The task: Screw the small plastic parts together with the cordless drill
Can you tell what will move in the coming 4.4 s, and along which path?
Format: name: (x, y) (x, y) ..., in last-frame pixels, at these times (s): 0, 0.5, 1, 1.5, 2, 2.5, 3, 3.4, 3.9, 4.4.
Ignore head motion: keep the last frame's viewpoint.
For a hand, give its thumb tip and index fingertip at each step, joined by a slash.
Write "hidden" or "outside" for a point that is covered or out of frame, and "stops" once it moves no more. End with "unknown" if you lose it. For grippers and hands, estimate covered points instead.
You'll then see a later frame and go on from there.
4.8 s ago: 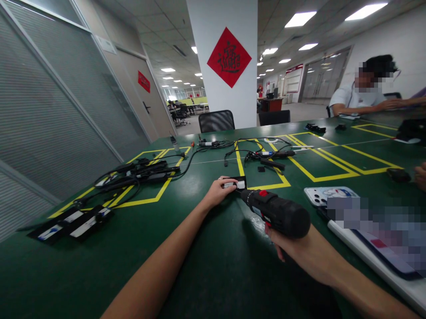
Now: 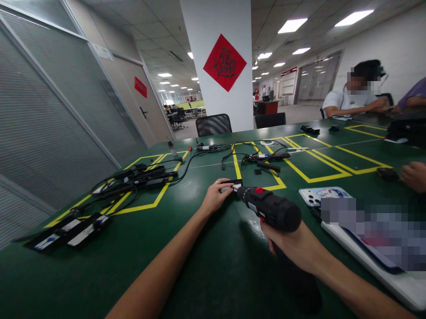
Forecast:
right hand: (264, 227)/(268, 238) (266, 224)/(266, 233) (267, 231)/(271, 242) (264, 230)/(276, 253) (263, 229)/(267, 239) (265, 223)/(261, 227) (264, 223)/(262, 229) (265, 222)/(261, 226) (261, 225)/(263, 233) (261, 224)/(264, 233)

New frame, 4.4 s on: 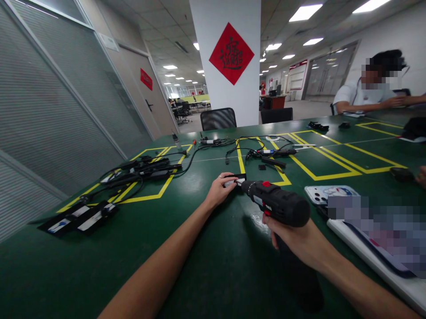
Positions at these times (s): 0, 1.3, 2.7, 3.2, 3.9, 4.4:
right hand: (266, 219)/(268, 228) (269, 226)/(275, 241) (267, 225)/(277, 247) (266, 227)/(267, 231) (265, 226)/(272, 246) (265, 227)/(268, 233)

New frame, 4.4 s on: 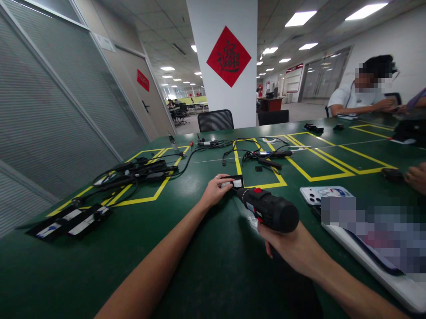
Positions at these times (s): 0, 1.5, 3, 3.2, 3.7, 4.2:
black and red cordless drill: (272, 213) (272, 212) (263, 219) (250, 227) (246, 243) (246, 243)
right hand: (260, 228)/(262, 234) (259, 224)/(265, 243) (267, 235)/(263, 194) (260, 246)/(259, 203) (246, 220)/(254, 185) (232, 178)/(234, 174)

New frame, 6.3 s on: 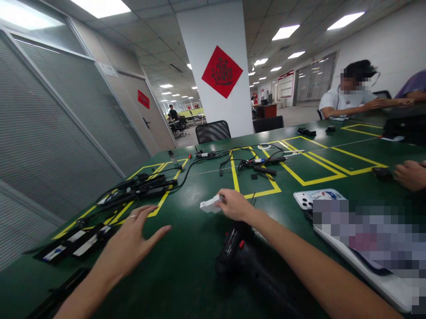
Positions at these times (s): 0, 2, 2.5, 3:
white plastic part: (212, 205) hidden hidden (84, 273)
right hand: (217, 204)/(217, 199) (212, 216)/(214, 210) (210, 215)/(213, 210) (210, 210)/(210, 205)

